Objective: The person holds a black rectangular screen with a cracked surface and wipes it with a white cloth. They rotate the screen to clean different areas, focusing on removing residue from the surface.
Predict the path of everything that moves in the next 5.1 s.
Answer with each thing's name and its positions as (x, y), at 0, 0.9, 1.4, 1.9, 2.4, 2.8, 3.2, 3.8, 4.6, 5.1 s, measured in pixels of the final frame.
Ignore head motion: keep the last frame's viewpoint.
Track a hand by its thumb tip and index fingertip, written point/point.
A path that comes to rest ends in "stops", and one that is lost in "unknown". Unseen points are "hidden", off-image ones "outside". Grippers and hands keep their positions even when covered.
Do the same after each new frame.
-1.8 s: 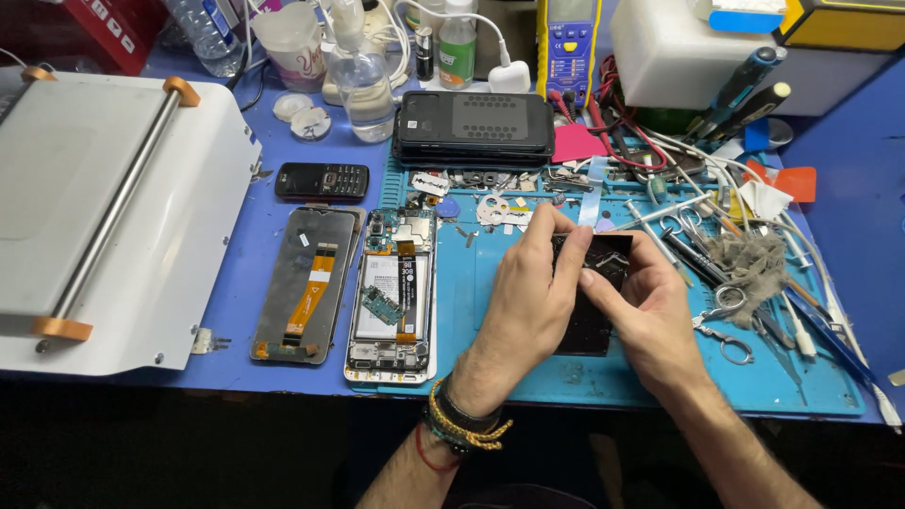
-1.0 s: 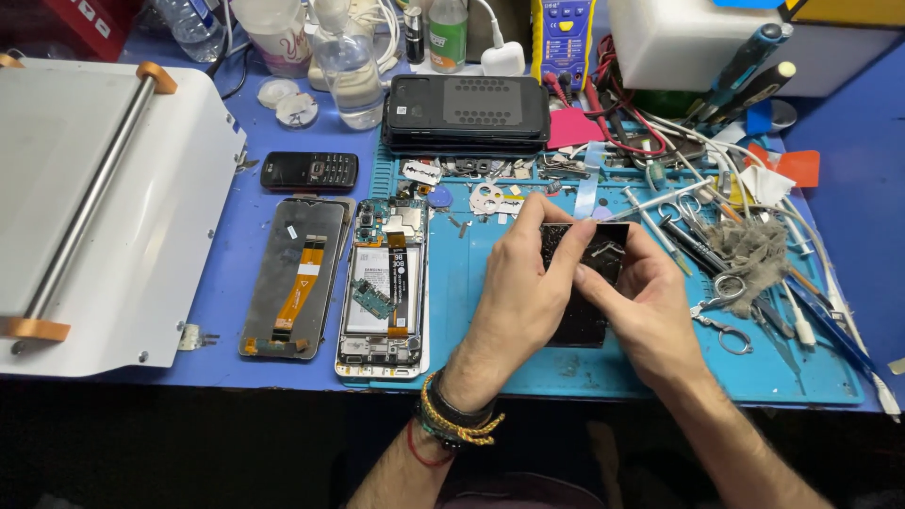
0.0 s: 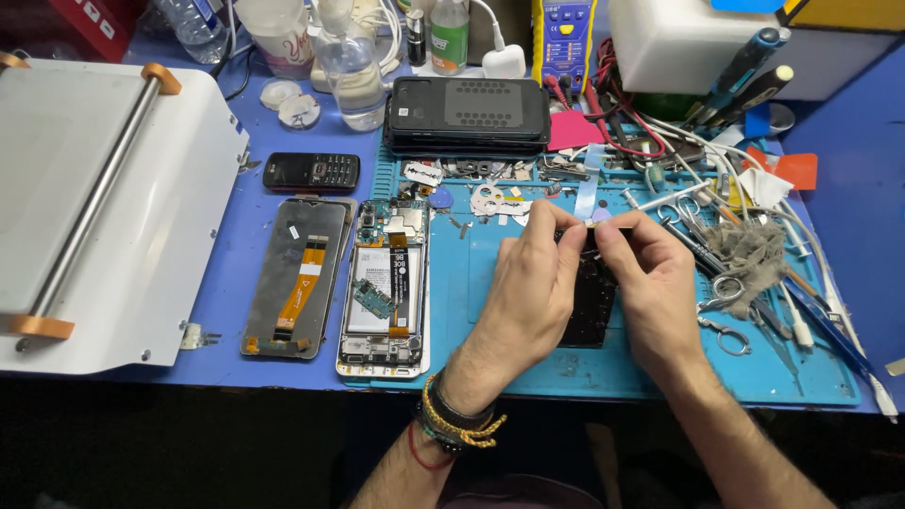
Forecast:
left hand: (581, 227)/(578, 235) (565, 242)/(566, 232) (576, 222)/(569, 240) (565, 240)/(568, 233) (574, 247)/(571, 236) (585, 224)/(567, 247) (568, 238)/(565, 231) (584, 232)/(559, 244) (581, 228)/(558, 242) (557, 246)/(569, 240)
right hand: (604, 229)/(593, 241) (579, 223)/(581, 227) (575, 257)/(588, 233) (574, 244)/(582, 232) (603, 225)/(594, 225) (565, 253)/(580, 231) (582, 231)/(582, 232) (566, 260)/(584, 230) (560, 254)/(580, 233) (571, 237)/(577, 229)

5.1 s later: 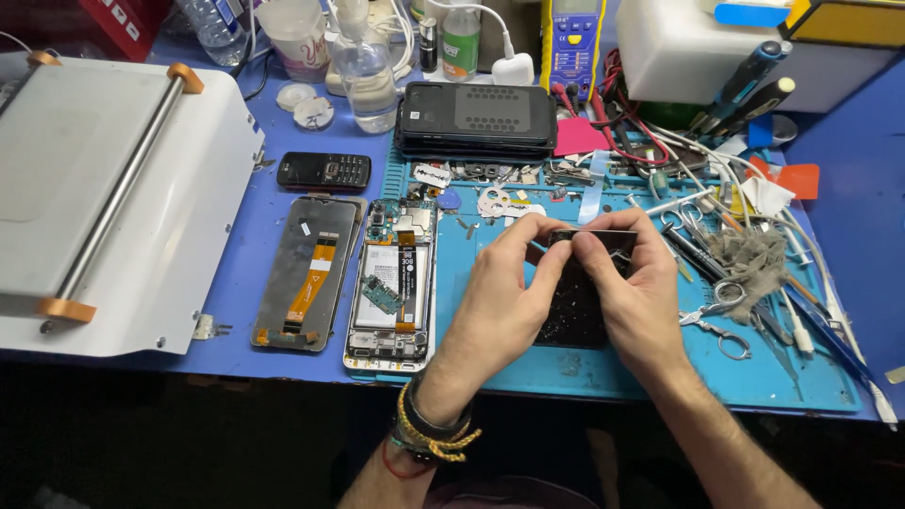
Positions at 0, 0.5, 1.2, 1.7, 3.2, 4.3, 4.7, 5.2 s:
left hand: (564, 246)/(575, 241) (595, 236)/(571, 243) (599, 237)/(557, 235) (555, 230)/(566, 234) (558, 224)/(564, 238) (574, 228)/(564, 247) (580, 228)/(562, 233) (548, 235)/(562, 241)
right hand: (577, 240)/(583, 232) (571, 264)/(586, 242) (567, 264)/(586, 234) (569, 261)/(590, 233) (569, 268)/(593, 238) stops

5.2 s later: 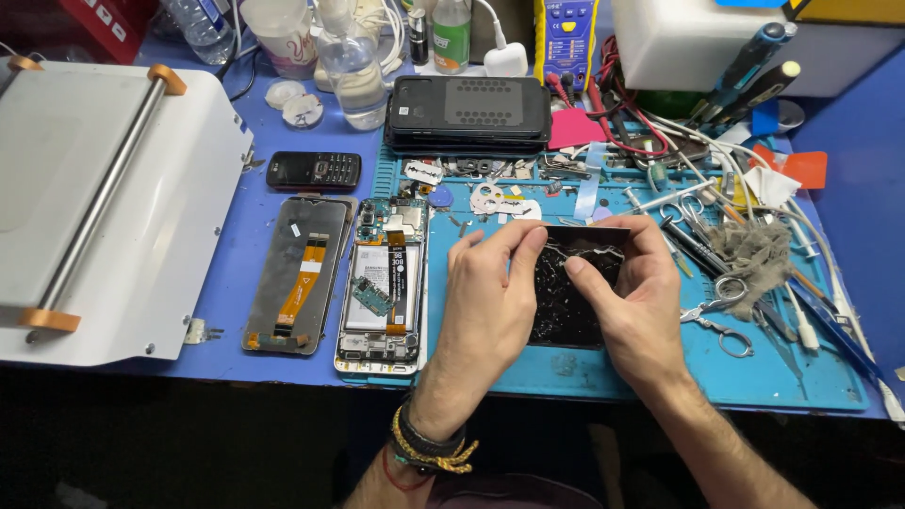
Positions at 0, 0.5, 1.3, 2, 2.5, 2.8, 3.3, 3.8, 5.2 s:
left hand: (538, 231)/(555, 236) (560, 222)/(557, 239) (548, 228)/(552, 239) (544, 231)/(545, 242) (558, 235)/(547, 238) (543, 252)/(550, 233) (544, 241)/(543, 242) (548, 238)/(546, 225) (549, 276)/(556, 227)
right hand: (557, 266)/(589, 233) (558, 263)/(591, 229) (556, 264)/(587, 229) (558, 266)/(591, 233) (573, 273)/(600, 231) stops

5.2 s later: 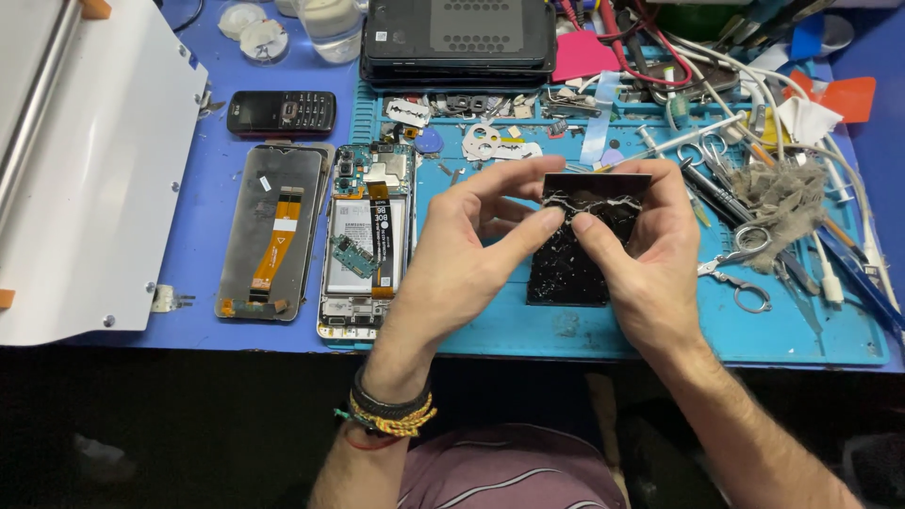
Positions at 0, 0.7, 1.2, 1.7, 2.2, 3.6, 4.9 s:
left hand: (554, 226)/(563, 167) (551, 209)/(555, 188) (562, 228)/(558, 192) (559, 210)/(562, 194) (561, 191)/(562, 206) (575, 226)/(565, 190) (554, 236)/(556, 193)
right hand: (583, 227)/(614, 179) (621, 229)/(612, 169) (571, 203)/(596, 181) (595, 197)/(598, 179) (570, 224)/(587, 197) (581, 211)/(586, 195) (573, 198)/(584, 199)

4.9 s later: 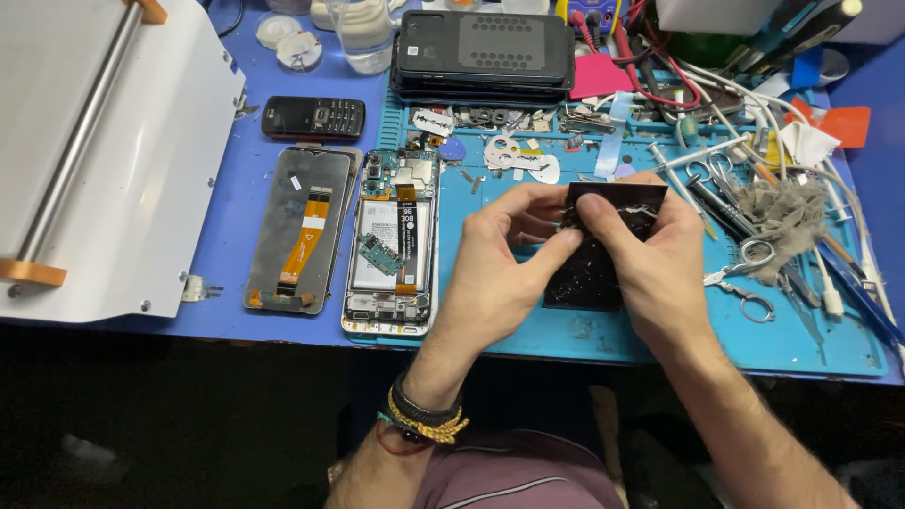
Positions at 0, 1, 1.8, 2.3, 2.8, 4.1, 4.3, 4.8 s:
left hand: (573, 240)/(576, 201) (579, 196)/(581, 207) (585, 209)/(583, 210) (591, 252)/(585, 198) (579, 235)/(580, 208) (569, 225)/(569, 198) (577, 233)/(578, 201) (608, 214)/(599, 205)
right hand: (590, 208)/(599, 209) (587, 234)/(595, 204) (585, 244)/(595, 208) (598, 223)/(600, 198) (613, 215)/(605, 206) (587, 249)/(593, 202) (597, 204)/(606, 208) (581, 253)/(600, 214)

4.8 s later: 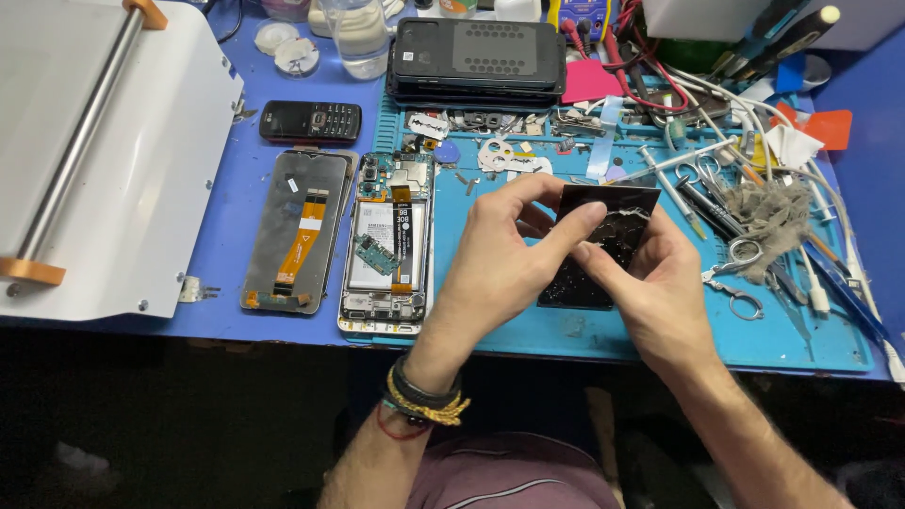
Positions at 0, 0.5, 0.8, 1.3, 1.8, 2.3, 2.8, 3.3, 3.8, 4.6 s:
left hand: (596, 211)/(588, 203) (597, 243)/(585, 217) (607, 201)/(593, 214) (602, 254)/(586, 207) (602, 223)/(592, 206) (607, 205)/(597, 209) (604, 236)/(590, 210) (620, 213)/(609, 200) (637, 222)/(621, 204) (639, 224)/(626, 199)
right hand: (572, 250)/(591, 212) (604, 201)/(612, 208) (609, 245)/(612, 209) (609, 211)/(608, 208) (611, 252)/(612, 208) (613, 230)/(609, 209) (629, 202)/(613, 212) (621, 253)/(608, 215) (636, 219)/(631, 208) (640, 226)/(628, 223)

